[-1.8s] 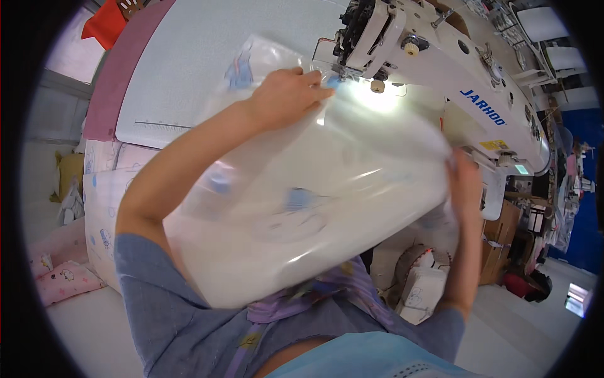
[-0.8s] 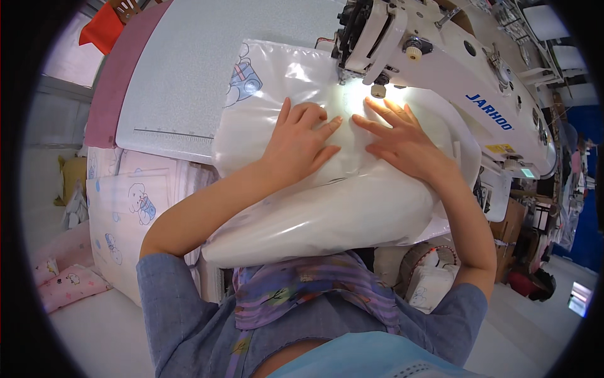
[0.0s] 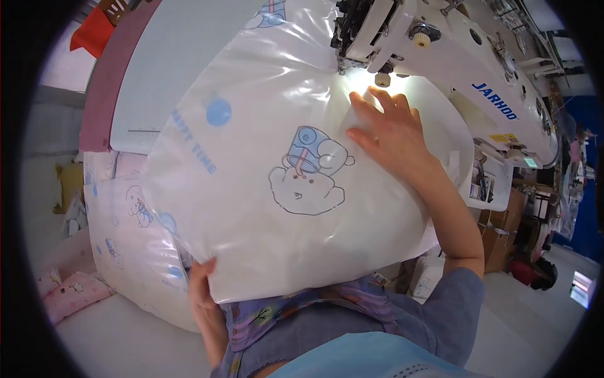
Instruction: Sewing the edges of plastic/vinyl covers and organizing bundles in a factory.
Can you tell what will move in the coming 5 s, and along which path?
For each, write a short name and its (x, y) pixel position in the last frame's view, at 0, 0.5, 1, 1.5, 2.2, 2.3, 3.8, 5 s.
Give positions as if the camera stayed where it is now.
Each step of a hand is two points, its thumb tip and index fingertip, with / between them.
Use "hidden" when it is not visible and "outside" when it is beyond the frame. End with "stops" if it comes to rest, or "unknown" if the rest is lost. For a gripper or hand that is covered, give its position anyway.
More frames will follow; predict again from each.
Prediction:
white vinyl cover with blue puppy print: (307, 161) (271, 141) (258, 120) (268, 110) (267, 72) (263, 67) (300, 21) (245, 42)
left hand: (211, 260)/(204, 236) (206, 227)/(211, 210) (132, 137)/(124, 131) (195, 218)/(205, 206) (169, 159)/(175, 167) (166, 145)/(171, 160) (246, 76)/(249, 79) (315, 111)/(319, 91)
right hand: (356, 134)/(356, 98) (338, 136)/(347, 101) (329, 138)/(338, 103) (373, 182)/(361, 170) (378, 112)/(370, 102) (377, 109)/(369, 98) (351, 126)/(345, 98) (369, 91)/(364, 80)

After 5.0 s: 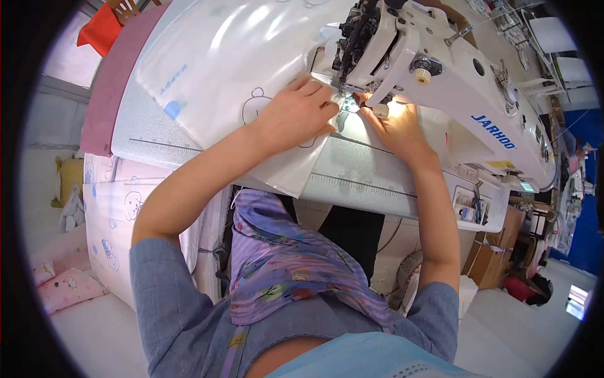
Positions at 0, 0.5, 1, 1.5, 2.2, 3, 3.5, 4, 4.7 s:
white vinyl cover with blue puppy print: (245, 61) (223, 70) (235, 43) (242, 24) (211, 28) outside hidden hidden hidden
white vinyl cover with blue puppy print: (113, 232) (113, 232) (113, 232) (113, 232) (113, 232) (127, 256) (126, 260) (125, 264) (114, 181)
left hand: (314, 132)/(319, 112) (333, 141)/(337, 108) (323, 152)/(334, 130) (310, 102)/(329, 105) (284, 70)/(292, 51) (172, 221)/(163, 216) (161, 219)/(159, 219) (155, 226)/(156, 226) (204, 42)/(217, 47)
right hand: (368, 113)/(364, 101) (367, 113)/(364, 101) (392, 85)/(393, 68) (408, 72)/(414, 59) (374, 160)/(374, 130) (329, 179)/(322, 155) (326, 179)/(319, 155) (323, 180)/(315, 156) (240, 141)/(257, 100)

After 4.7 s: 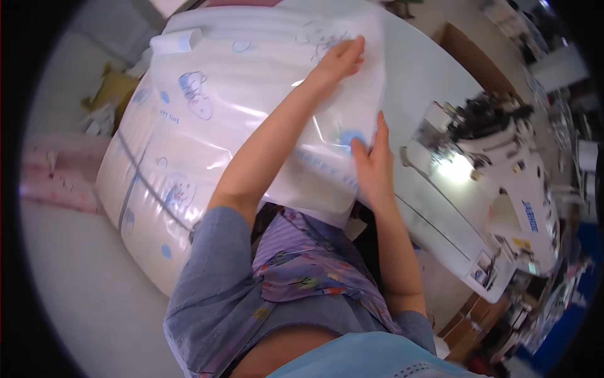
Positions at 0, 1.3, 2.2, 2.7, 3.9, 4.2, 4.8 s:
white vinyl cover with blue puppy print: (260, 109) (333, 110) (320, 110) (331, 114) (357, 159) (366, 150) (379, 154)
left hand: (356, 42)/(358, 52) (397, 90)/(386, 83) (398, 87)/(383, 82) (402, 93)/(397, 85) (423, 171)/(430, 155) (412, 188)/(424, 169) (405, 167)/(419, 156)
right hand: (353, 144)/(378, 118) (324, 220)/(324, 210) (322, 215)/(320, 209) (327, 219)/(347, 195) (333, 272)/(345, 244) (353, 253)/(365, 228) (376, 224)/(398, 202)

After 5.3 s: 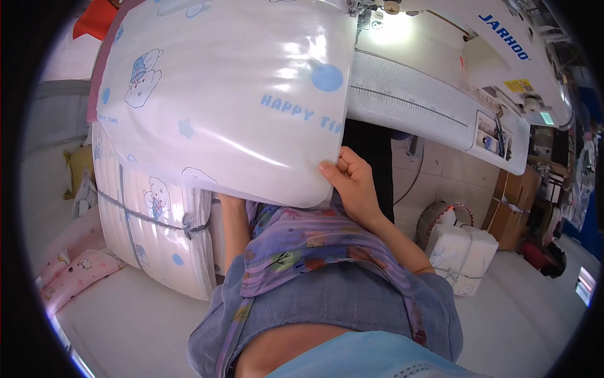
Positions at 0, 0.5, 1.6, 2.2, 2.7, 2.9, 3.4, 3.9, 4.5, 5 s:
white vinyl cover with blue puppy print: (217, 94) (218, 88) (226, 6) (211, 19) (216, 87) (216, 86) (224, 98) (240, 85) (239, 98) (230, 104)
left hand: (197, 171)/(205, 157) (140, 183)/(148, 177) (143, 84)/(143, 90) (162, 109)/(156, 115) (257, 183)/(262, 181) (302, 157)/(308, 147) (339, 75)/(341, 46) (349, 68)/(349, 40) (166, 199)/(165, 192) (136, 215)/(142, 200)
right hand: (322, 166)/(316, 156) (321, 185)/(328, 149) (341, 66)/(344, 51) (336, 59)/(344, 31) (284, 143)/(282, 135) (269, 136)/(270, 127) (301, 173)/(300, 159) (315, 158)/(310, 144) (314, 185)/(311, 180) (322, 184)/(335, 146)

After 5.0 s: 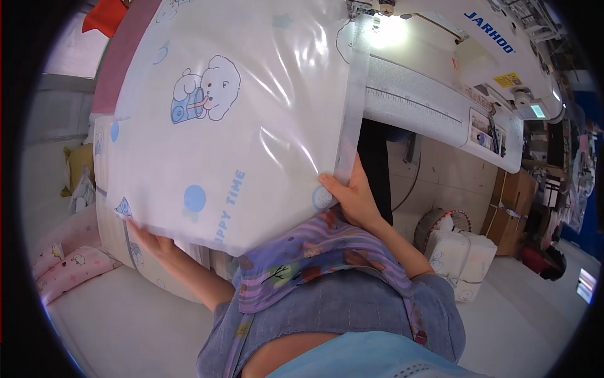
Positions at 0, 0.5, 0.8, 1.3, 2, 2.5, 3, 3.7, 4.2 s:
white vinyl cover with blue puppy print: (236, 99) (239, 86) (245, 63) (246, 29) outside (208, 49) (208, 53) (225, 53) (224, 45)
left hand: (135, 207)/(142, 193) (141, 195)/(148, 188) (144, 164)/(150, 160) (153, 111)/(153, 111) (170, 52)/(159, 70) (216, 146)/(207, 148) (316, 98)/(320, 88) (345, 83)/(344, 49) (331, 77)/(339, 52)
right hand: (322, 177)/(334, 141) (325, 180)/(331, 144) (329, 154)/(333, 121) (343, 114)/(343, 88) (332, 73)/(333, 43) (346, 68)/(353, 47) (272, 131)/(269, 125) (316, 153)/(310, 146) (321, 140)/(316, 128)

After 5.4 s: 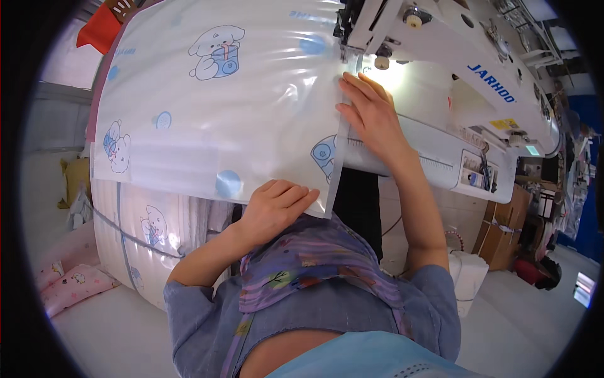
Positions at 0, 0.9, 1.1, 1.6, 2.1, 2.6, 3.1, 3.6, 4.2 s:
white vinyl cover with blue puppy print: (217, 85) (229, 26) (232, 15) (231, 4) (199, 104) (220, 150) (221, 155) (223, 151) (220, 148)
left hand: (297, 208)/(314, 191) (306, 106)/(323, 98) (307, 84)/(325, 78) (213, 51)/(235, 27) (236, 181)/(245, 166) (329, 86)/(334, 66) (336, 92)/(343, 68) stops
right hand: (340, 111)/(344, 85) (340, 112)/(343, 81) (340, 112)/(343, 83) (345, 108)/(350, 81) (267, 191)/(263, 157) (293, 202)/(289, 178) (297, 211)/(296, 185) (299, 206)/(298, 179) (361, 82)/(357, 68)

